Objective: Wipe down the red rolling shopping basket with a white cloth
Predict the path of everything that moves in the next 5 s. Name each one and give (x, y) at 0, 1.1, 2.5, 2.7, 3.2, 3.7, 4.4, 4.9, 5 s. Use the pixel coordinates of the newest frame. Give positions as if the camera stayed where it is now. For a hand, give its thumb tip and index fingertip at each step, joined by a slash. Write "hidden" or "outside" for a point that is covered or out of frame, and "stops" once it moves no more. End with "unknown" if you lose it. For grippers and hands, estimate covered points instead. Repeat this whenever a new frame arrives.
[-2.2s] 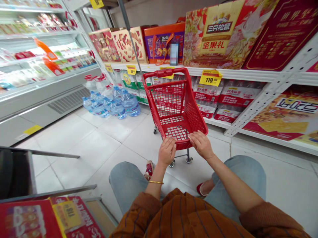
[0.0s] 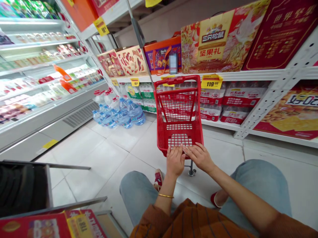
red rolling shopping basket: (179, 118) (179, 120) (178, 120) (177, 121) (176, 124) (180, 124) (182, 124) (184, 123) (184, 122)
white cloth: (186, 150) (190, 150) (194, 148) (194, 150) (184, 159) (183, 160) (182, 161) (185, 156) (181, 159)
left hand: (184, 155)/(183, 145) (184, 156)/(185, 149) (183, 156)/(184, 151) (182, 156)/(183, 151) (169, 158)/(173, 158) (169, 161)/(170, 155) (174, 163)/(177, 156) (174, 160)/(178, 156) (174, 160)/(178, 157)
right hand: (190, 154)/(183, 149) (194, 153)/(187, 148) (198, 153)/(191, 148) (197, 153)/(190, 148) (187, 161)/(181, 157) (181, 167)/(174, 162) (185, 165)/(180, 160) (187, 160)/(180, 156) (183, 166)/(177, 160)

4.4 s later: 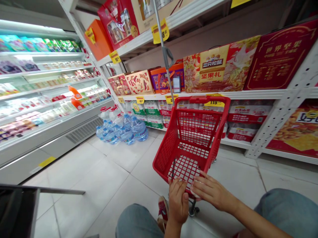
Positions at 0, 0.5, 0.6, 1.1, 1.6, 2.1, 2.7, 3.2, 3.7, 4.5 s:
red rolling shopping basket: (191, 143) (192, 143) (193, 142) (192, 141) (193, 141) (193, 139) stops
white cloth: (195, 190) (198, 183) (193, 188) (193, 184) (195, 182) (191, 182) (189, 185) (195, 166) (190, 170) (195, 160)
left hand: (185, 193)/(188, 183) (185, 189)/(189, 182) (184, 188)/(188, 184) (185, 185)/(189, 187) (185, 184)/(189, 184) (182, 181)/(186, 183) (182, 180)/(186, 182) (179, 177)/(182, 180) (186, 179)/(187, 171) (185, 180)/(188, 174)
right hand: (199, 197)/(192, 189) (200, 189)/(192, 183) (196, 197)/(188, 188) (197, 194)/(190, 186) (199, 188)/(191, 180) (197, 185)/(188, 183) (190, 192)/(184, 183) (196, 170)/(191, 164) (191, 174)/(185, 168) (196, 163)/(190, 159)

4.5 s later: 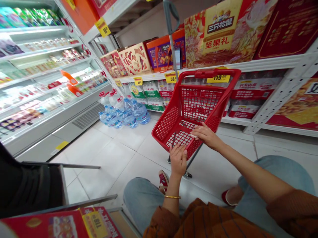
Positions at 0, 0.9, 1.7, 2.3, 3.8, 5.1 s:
red rolling shopping basket: (194, 114) (194, 114) (195, 114) (196, 113) (210, 113) (214, 117)
white cloth: (194, 135) (191, 137) (187, 141) (184, 144) hidden (198, 148)
left hand: (185, 151)/(187, 146) (182, 150)/(186, 147) (182, 151)/(184, 147) (182, 151)/(184, 147) (194, 149)/(205, 146) (194, 153)/(197, 155)
right hand: (195, 138)/(190, 134) (194, 139)/(187, 137) (192, 143)/(184, 141) (189, 147)/(180, 144) (187, 151)/(197, 144) (194, 156)/(198, 148)

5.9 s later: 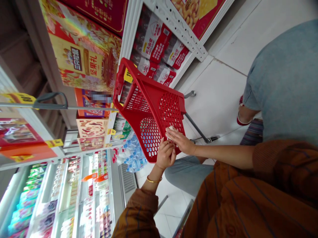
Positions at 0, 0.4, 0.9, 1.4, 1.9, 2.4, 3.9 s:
red rolling shopping basket: (153, 112) (154, 116) (152, 119) (152, 119) (152, 116) (149, 111) (149, 110)
white cloth: (170, 132) (178, 136) (170, 139) (177, 143) (180, 127) (176, 126) (172, 136)
left hand: (174, 150)/(177, 148) (173, 155)/(176, 152) (174, 160)/(177, 157) (176, 154)/(175, 151) (172, 144)/(172, 137) (168, 138)/(170, 131) (168, 137)/(168, 132)
right hand: (174, 140)/(166, 133) (182, 143)/(175, 139) (175, 147)/(166, 142) (183, 150)/(174, 145) (181, 131)/(177, 123) (177, 129)/(174, 121) (173, 142)/(168, 134)

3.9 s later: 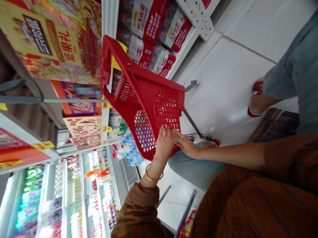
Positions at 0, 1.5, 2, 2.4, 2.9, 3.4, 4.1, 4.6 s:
red rolling shopping basket: (147, 104) (147, 105) (147, 108) (148, 109) (150, 110) (153, 111) (151, 108) (150, 106)
white cloth: (176, 134) (169, 120) (172, 140) (168, 123) (177, 140) (181, 144) (175, 110) (172, 116)
left hand: (171, 137)/(171, 129) (167, 141)/(169, 131) (169, 144)/(171, 132) (172, 146)/(171, 131) (178, 151)/(175, 135) (184, 156)/(182, 139) (170, 136)/(170, 127) (171, 135)/(171, 128)
right hand: (177, 141)/(170, 132) (169, 125)/(164, 116) (176, 148)/(167, 140) (171, 129)/(163, 120) (179, 149)/(170, 139) (181, 154)/(172, 144) (176, 114)/(171, 103) (175, 124)/(168, 113)

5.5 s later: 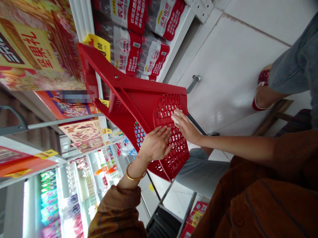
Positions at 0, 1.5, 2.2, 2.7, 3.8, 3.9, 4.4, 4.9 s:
white cloth: (176, 118) (180, 134) (177, 108) (179, 122) (177, 117) (177, 118) (173, 94) (174, 110)
left hand: (173, 145)/(172, 133) (175, 144)/(173, 132) (177, 132)/(177, 118) (175, 133)/(172, 119) (174, 132)/(170, 118) (174, 130)/(170, 116) (172, 124)/(167, 110) (170, 124)/(166, 111)
right hand: (180, 124)/(172, 114) (185, 140)/(176, 134) (180, 113)/(173, 103) (183, 130)/(175, 122) (182, 124)/(171, 116) (182, 125)/(172, 118) (175, 101)/(168, 90) (179, 118)/(168, 109)

